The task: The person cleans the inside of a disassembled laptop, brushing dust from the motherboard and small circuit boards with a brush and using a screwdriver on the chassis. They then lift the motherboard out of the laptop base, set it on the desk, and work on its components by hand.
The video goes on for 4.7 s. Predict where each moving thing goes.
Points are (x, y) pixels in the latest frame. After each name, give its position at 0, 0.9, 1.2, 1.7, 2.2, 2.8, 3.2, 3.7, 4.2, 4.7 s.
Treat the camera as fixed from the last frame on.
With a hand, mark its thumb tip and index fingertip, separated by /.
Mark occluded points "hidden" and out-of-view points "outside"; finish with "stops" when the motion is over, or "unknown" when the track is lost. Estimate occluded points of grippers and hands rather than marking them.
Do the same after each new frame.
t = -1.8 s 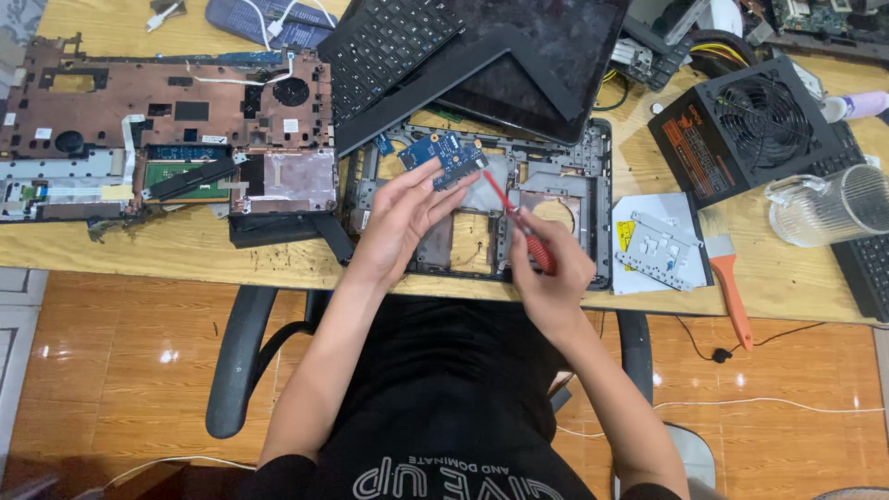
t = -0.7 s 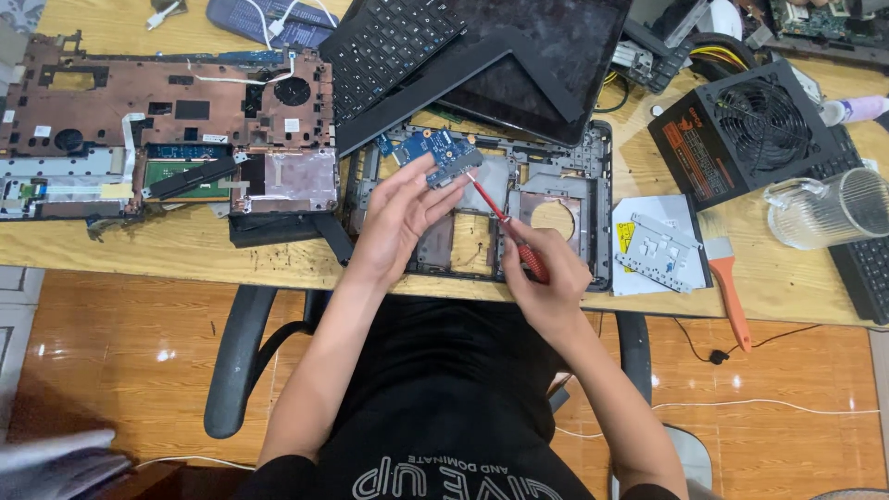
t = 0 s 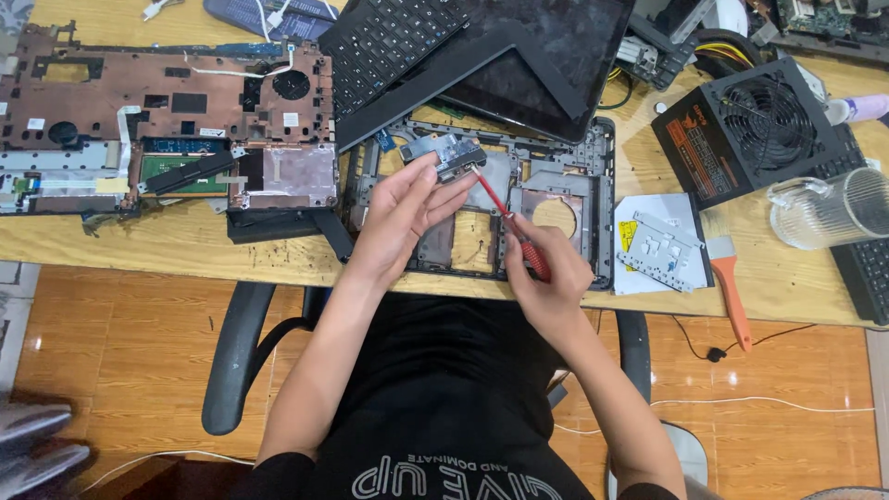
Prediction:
small blue circuit board: (444, 153) (445, 154) (428, 140) (484, 167) (659, 236) (671, 252) (495, 202) (458, 191) (478, 204) (478, 203)
orange-handled paintbrush: (726, 274) (726, 274) (726, 274) (726, 274) (751, 302) (834, 339) (725, 298) (530, 251) (618, 238) (627, 228)
left hand: (428, 170)/(450, 151) (431, 169)/(460, 159) (417, 163)/(432, 139) (481, 204)/(480, 168) (651, 260)/(653, 237) (664, 279)/(664, 255) (501, 229)/(499, 204) (473, 240)/(476, 207) (481, 240)/(470, 200) (481, 237)/(472, 181)
right hand: (512, 235)/(521, 214) (504, 240)/(511, 220) (517, 234)/(521, 213) (594, 238)/(598, 220) (747, 319)/(775, 322) (847, 318)/(858, 326) (734, 265)/(714, 248) (494, 226)/(511, 210) (580, 198)/(580, 196) (596, 190)/(593, 193)

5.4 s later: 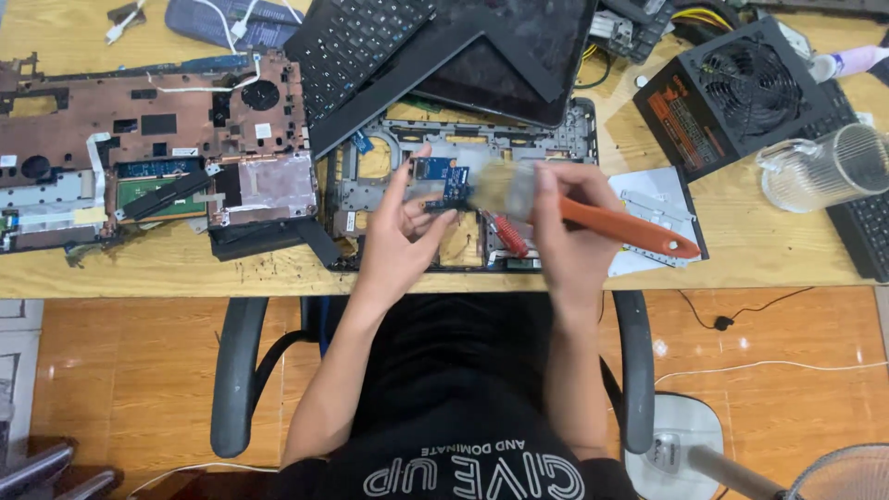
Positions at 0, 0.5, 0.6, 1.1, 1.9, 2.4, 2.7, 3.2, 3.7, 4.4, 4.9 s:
small blue circuit board: (444, 182) (438, 182) (436, 188) (396, 204) (401, 201) (402, 202) (412, 205) (403, 211) (409, 204) (442, 212) (437, 189)
orange-handled paintbrush: (576, 211) (563, 202) (578, 215) (514, 242) (457, 284) (437, 285) (489, 242) (489, 243) (475, 272) (477, 265) (456, 265)
left hand: (453, 214)/(425, 144) (444, 216)/(411, 146) (443, 216)/(412, 147) (364, 188)/(414, 151) (340, 176)/(421, 150) (350, 175)/(425, 151) (362, 172)/(440, 161) (389, 180)/(430, 165) (389, 172)/(436, 159) (421, 193)/(452, 165) (409, 193)/(447, 163)
right hand: (542, 173)/(540, 176) (539, 173)/(539, 169) (554, 179)/(552, 180) (488, 228)/(494, 194) (425, 285)/(420, 253) (412, 291)/(404, 256) (463, 229)/(465, 210) (459, 235)/(463, 211) (437, 278)/(435, 251) (464, 237)/(473, 209) (448, 239)/(448, 212)

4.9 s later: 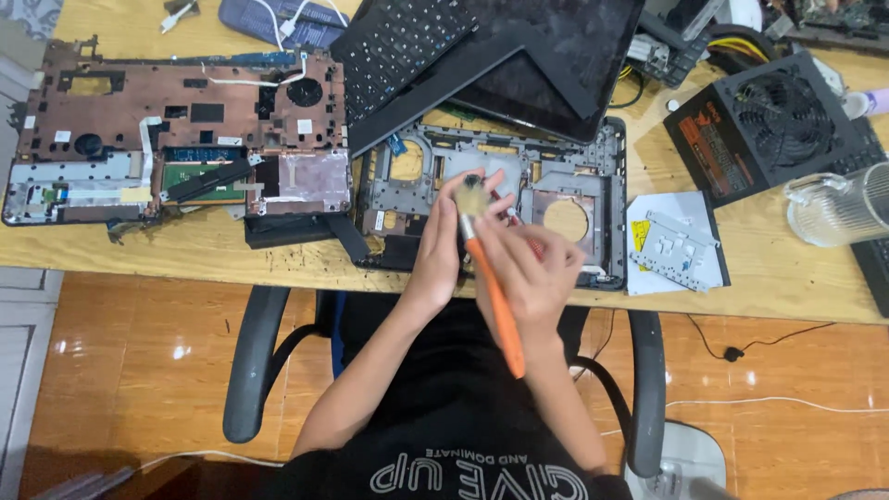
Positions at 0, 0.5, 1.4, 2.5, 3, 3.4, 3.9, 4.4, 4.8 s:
small blue circuit board: (468, 197) (478, 241) (475, 258) (481, 256) (477, 253) (476, 253) (478, 251) (480, 252) (472, 198)
orange-handled paintbrush: (488, 271) (630, 261) (604, 255) (613, 253) (623, 244) (601, 266) (602, 265) (605, 264) (579, 264)
left hand: (442, 199)/(479, 172) (459, 203)/(494, 209) (482, 225)/(499, 235) (485, 223)/(502, 230) (485, 221)/(502, 227) (483, 223)/(499, 225) (485, 218)/(500, 226) (486, 219)/(501, 222) (456, 199)/(477, 176)
right hand: (476, 246)/(480, 219) (591, 244)/(592, 242) (575, 240)/(563, 229) (591, 238)/(579, 220) (626, 246)/(594, 233) (570, 243)/(570, 228) (579, 248)/(570, 233) (593, 271)/(577, 247) (553, 236)/(575, 204)

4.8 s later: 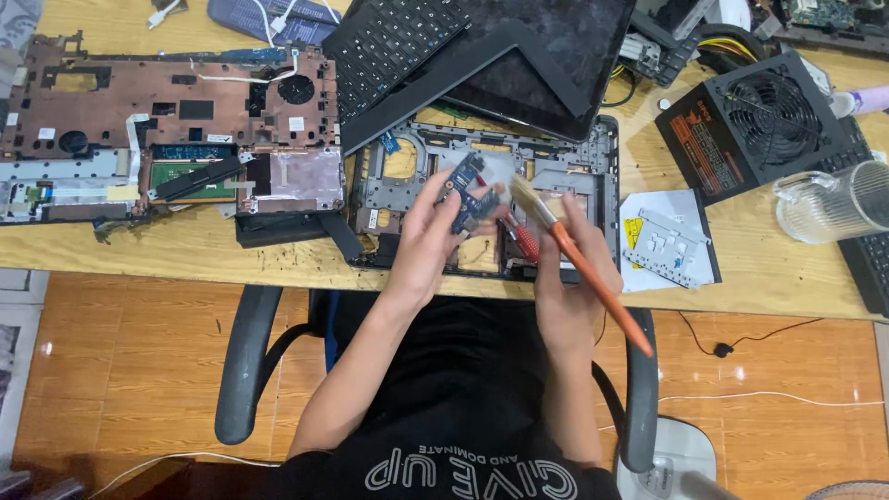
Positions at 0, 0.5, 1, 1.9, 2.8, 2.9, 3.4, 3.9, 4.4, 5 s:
small blue circuit board: (469, 193) (472, 191) (476, 188) (490, 201) (479, 196) (476, 194) (476, 189) (488, 205) (486, 201) (480, 208)
orange-handled paintbrush: (576, 258) (564, 261) (538, 251) (562, 231) (567, 260) (567, 268) (538, 264) (526, 276) (522, 278) (568, 278)
left hand: (453, 193)/(474, 170) (462, 199)/(471, 163) (467, 199)/(479, 162) (454, 193)/(485, 173) (451, 196)/(452, 162) (446, 194)/(448, 161) (453, 198)/(469, 171) (451, 196)/(484, 183) (446, 187)/(479, 172) (466, 208)/(481, 192)
right hand: (551, 230)/(573, 199) (531, 238)/(535, 211) (529, 233)/(532, 199) (535, 210)/(535, 181) (541, 240)/(545, 225) (535, 245)/(537, 228) (500, 263)/(493, 238) (481, 277)/(473, 250) (487, 283)/(477, 253) (525, 267)/(518, 241)

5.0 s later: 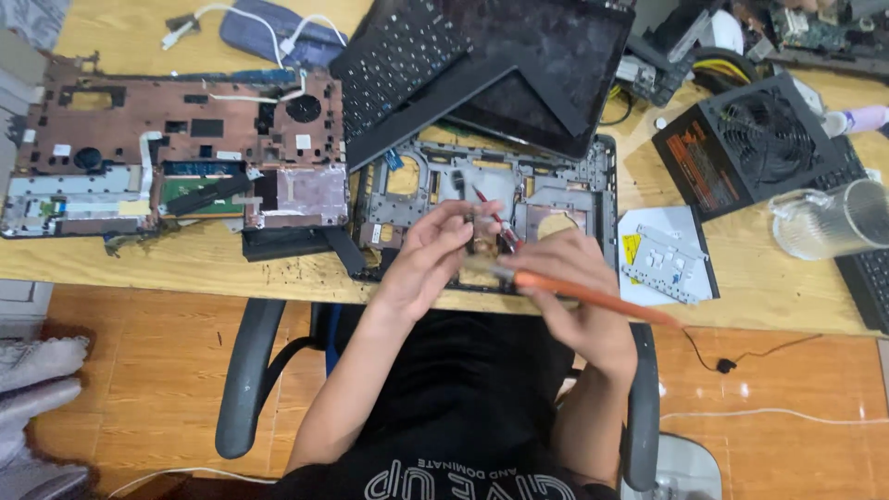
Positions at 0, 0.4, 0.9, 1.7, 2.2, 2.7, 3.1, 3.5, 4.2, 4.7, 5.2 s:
small blue circuit board: (479, 222) (468, 220) (497, 215) (494, 244) (468, 235) (468, 235) (468, 235) (468, 235) (463, 227) (439, 195) (431, 207)
red screwdriver: (503, 232) (503, 232) (503, 232) (503, 232) (503, 232) (503, 232) (503, 232) (503, 232) (501, 157) (473, 163) (445, 171)
orange-handled paintbrush: (563, 287) (569, 272) (663, 269) (641, 167) (634, 158) (632, 152) (635, 150) (665, 169) (643, 176) (630, 188) (653, 206)
left hand: (465, 223)/(479, 207) (460, 214)/(470, 189) (486, 224)/(494, 175) (515, 262)/(503, 221) (596, 313)/(602, 254) (591, 289)/(594, 255) (591, 296)/(596, 257) (585, 306)/(586, 273) (567, 297)/(551, 239) (529, 250)/(518, 210) (527, 249)/(509, 202)
right hand: (521, 278)/(514, 252) (515, 263)/(518, 230) (623, 265)/(645, 242) (615, 163)/(615, 167) (627, 153)/(626, 160) (614, 148)/(617, 146) (626, 144)/(618, 151) (651, 157)/(640, 158) (625, 155)/(615, 159) (622, 161)/(603, 183) (635, 211)/(643, 189)

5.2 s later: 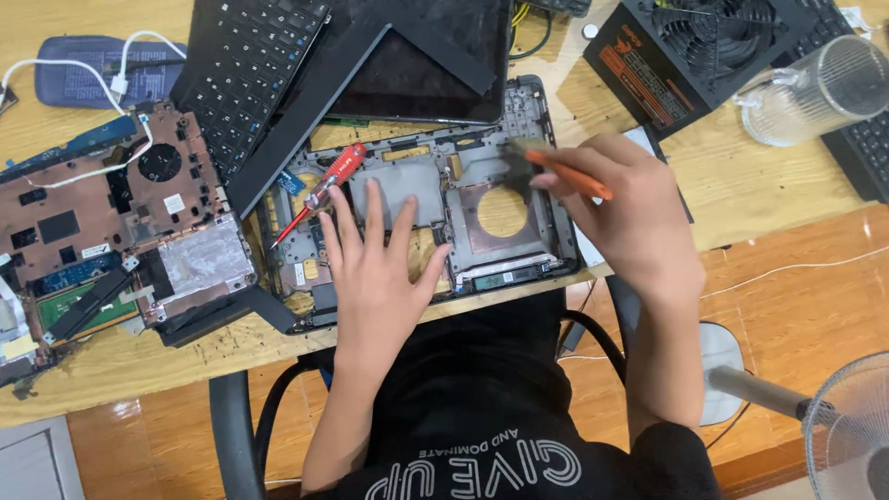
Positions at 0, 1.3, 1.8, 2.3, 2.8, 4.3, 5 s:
small blue circuit board: (320, 239) (320, 239) (320, 239) (334, 247) (350, 257) (264, 314) (264, 314)
red screwdriver: (321, 192) (321, 192) (321, 192) (346, 172) (334, 181) (418, 309) (418, 336)
orange-handled paintbrush: (560, 169) (500, 227) (494, 195) (456, 183) (431, 158) (351, 157) (354, 166)
left hand: (446, 248)/(410, 202) (424, 247)/(413, 208) (408, 256)/(407, 208) (368, 223)/(343, 178) (335, 204)/(311, 185) (432, 293)/(412, 284) (440, 323)/(415, 311)
right hand: (542, 181)/(544, 152) (483, 206)/(486, 222) (467, 180)/(473, 208) (423, 180)/(452, 190) (400, 132)/(416, 166) (319, 148)/(329, 162) (322, 155)/(338, 170)

